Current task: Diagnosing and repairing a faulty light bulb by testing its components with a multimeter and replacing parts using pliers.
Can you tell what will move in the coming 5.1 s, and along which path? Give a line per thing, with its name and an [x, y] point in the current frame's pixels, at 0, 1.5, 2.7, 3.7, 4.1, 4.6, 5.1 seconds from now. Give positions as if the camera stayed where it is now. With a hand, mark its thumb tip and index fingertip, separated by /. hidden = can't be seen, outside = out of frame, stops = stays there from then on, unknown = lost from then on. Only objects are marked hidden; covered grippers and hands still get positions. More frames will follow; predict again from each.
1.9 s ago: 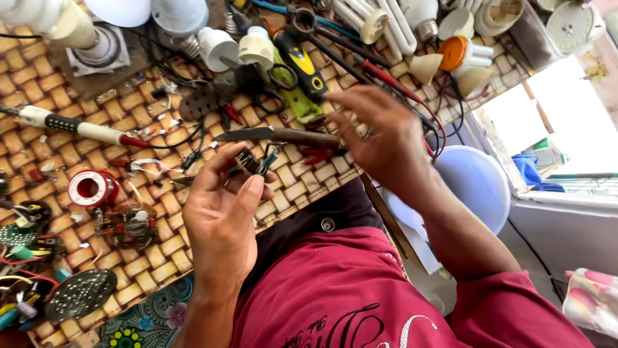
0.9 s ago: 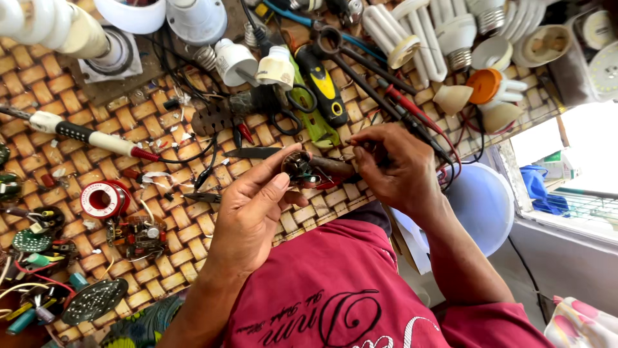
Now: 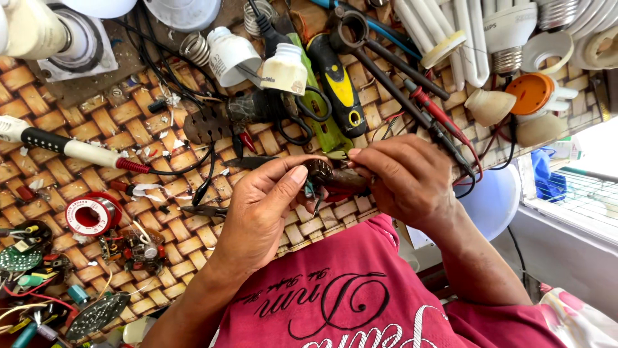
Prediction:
small round circuit board: [317, 176] [329, 170] [335, 175] stops
red alligator clip lead: [346, 162] [368, 165] stops
black alligator clip lead: hidden [378, 196] [378, 196] [378, 196] [378, 196] [384, 196] [407, 173]
left hand: [304, 171]/[321, 158] [317, 164]/[331, 148] [327, 168]/[340, 157] [327, 166]/[340, 159] [327, 167]/[340, 162] [323, 164]/[333, 155] [327, 167]/[338, 155]
right hand: [377, 166]/[354, 154] [448, 129]/[434, 93] [389, 170]/[366, 152] [384, 175]/[360, 157] [384, 187]/[389, 181] [379, 205]/[375, 180] [405, 176]/[406, 168]

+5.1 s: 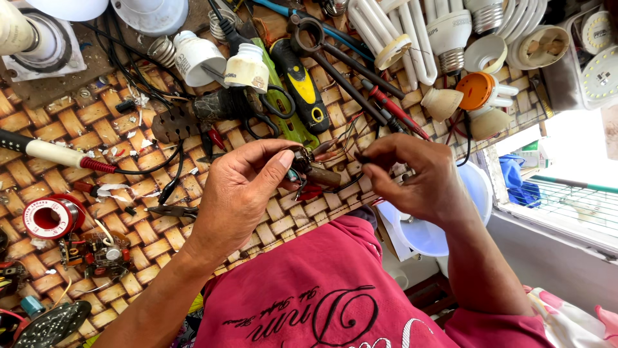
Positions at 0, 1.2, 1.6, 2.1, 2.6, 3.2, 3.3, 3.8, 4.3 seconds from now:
small round circuit board: [300, 164] [298, 162] [297, 159] [296, 158] [287, 154] [290, 155] [288, 153] [290, 155] [305, 168]
red alligator clip lead: [324, 147] [324, 147] [324, 147] [324, 147] [316, 147] [320, 150] [319, 148] [320, 149] [362, 128]
black alligator clip lead: [363, 158] [316, 146] [334, 158] stops
left hand: [289, 157]/[300, 147] [289, 154]/[303, 145] [287, 150]/[300, 144] [285, 149]/[295, 142] [276, 141]/[290, 141] [280, 144]/[293, 140] [277, 143]/[291, 139] [279, 142]/[292, 137] [297, 159]/[311, 150]
right hand: [366, 166]/[366, 158] [341, 150]/[321, 137] [345, 156]/[350, 145] [355, 157]/[346, 153] [337, 159]/[328, 146] [346, 166]/[330, 157] [339, 168]/[327, 161] [343, 174]/[338, 163] [351, 133]/[352, 120]

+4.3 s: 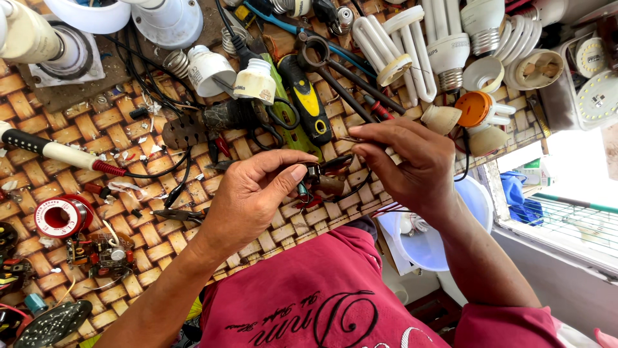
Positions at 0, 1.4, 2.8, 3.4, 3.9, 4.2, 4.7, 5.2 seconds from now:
small round circuit board: [309, 178] [309, 177] [307, 175] [315, 179] [322, 176] [333, 179] stops
red alligator clip lead: [365, 142] [332, 160] [349, 168] stops
left hand: [302, 170]/[316, 162] [302, 168]/[316, 163] [299, 162]/[314, 157] [305, 192]/[321, 159] [327, 194]/[327, 161] [342, 199]/[335, 164] stops
right hand: [354, 147]/[355, 133] [340, 159]/[332, 156] [334, 211]/[339, 196] [312, 218]/[316, 209] [358, 209]/[365, 200] [370, 199]/[381, 195] [390, 195]/[385, 192] [384, 199]/[384, 194]

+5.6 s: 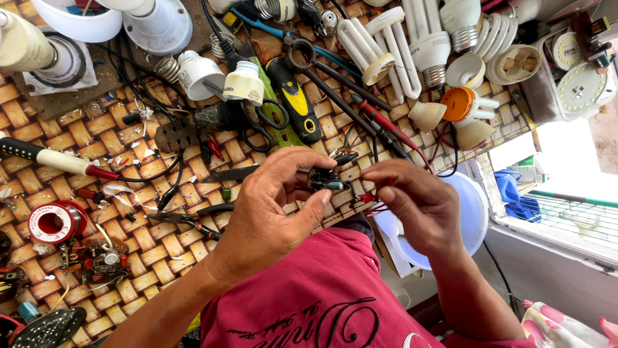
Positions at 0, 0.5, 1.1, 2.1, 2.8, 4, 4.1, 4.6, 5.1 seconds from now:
small round circuit board: [323, 180] [328, 186] [330, 187] [325, 177] [324, 184] [324, 179] [326, 181] [321, 184] [312, 163]
red alligator clip lead: [366, 198] hidden hidden [317, 177] stops
red alligator clip lead: [339, 153] hidden hidden [354, 165] [343, 177] [342, 173] [343, 173] [341, 177] [329, 149]
left hand: [326, 193]/[334, 168] [334, 199]/[343, 167] [337, 202]/[345, 167] [322, 174]/[325, 172] [322, 178]/[328, 173] [320, 179]/[323, 168] [319, 180]/[323, 174] [314, 178]/[314, 176] [308, 149]/[310, 150]
right hand: [381, 189]/[370, 180] [353, 210]/[357, 191] [357, 188]/[359, 183] [353, 175]/[344, 140] [347, 177]/[343, 173] [343, 178]/[342, 168] [345, 178]/[344, 168] [340, 190]/[339, 172] [313, 21]/[310, 8]

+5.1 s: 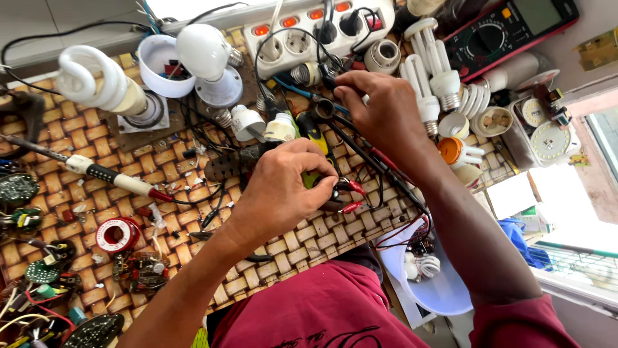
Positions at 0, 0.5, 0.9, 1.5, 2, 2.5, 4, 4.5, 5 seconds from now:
small round circuit board: [334, 190] [320, 185] [321, 182] [319, 182] [318, 180] [316, 177] stops
black power plug: [330, 78] [279, 98] [280, 82] [311, 36] [295, 36] stops
left hand: [331, 179]/[332, 180] [322, 174]/[326, 174] [318, 168]/[323, 170] [317, 173]/[321, 175] [319, 171]/[322, 172] [316, 166]/[320, 168] [316, 164]/[319, 165] stops
right hand: [337, 89]/[334, 80] [276, 98]/[277, 93] [282, 94]/[279, 89] [311, 21]/[313, 19] [289, 21]/[310, 23] [289, 27]/[309, 30] [290, 34]/[308, 38] stops

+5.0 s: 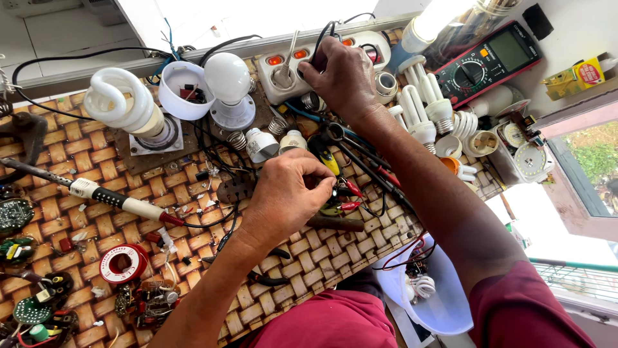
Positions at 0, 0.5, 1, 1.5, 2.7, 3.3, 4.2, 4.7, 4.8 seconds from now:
small round circuit board: [332, 191] [330, 189] [327, 189] [331, 190] [334, 185] [342, 165] [338, 161] stops
black power plug: [309, 69] [309, 67] [307, 69] [308, 115] stops
red alligator clip lead: [350, 206] [350, 206] [350, 206] [350, 206] [359, 191] [376, 165] [344, 213] stops
left hand: [332, 179]/[334, 180] [330, 177]/[331, 178] [327, 177]/[330, 177] [332, 176]/[334, 174] [333, 166]/[337, 163] [346, 181]/[346, 156] [339, 172]/[342, 148] stops
right hand: [301, 65]/[319, 67] [302, 64]/[321, 68] [307, 55]/[320, 59] [339, 150]/[340, 154] [349, 198]/[352, 189] [368, 169]/[368, 164] [380, 185]/[363, 179] [361, 170]/[359, 162] [364, 169]/[362, 162]

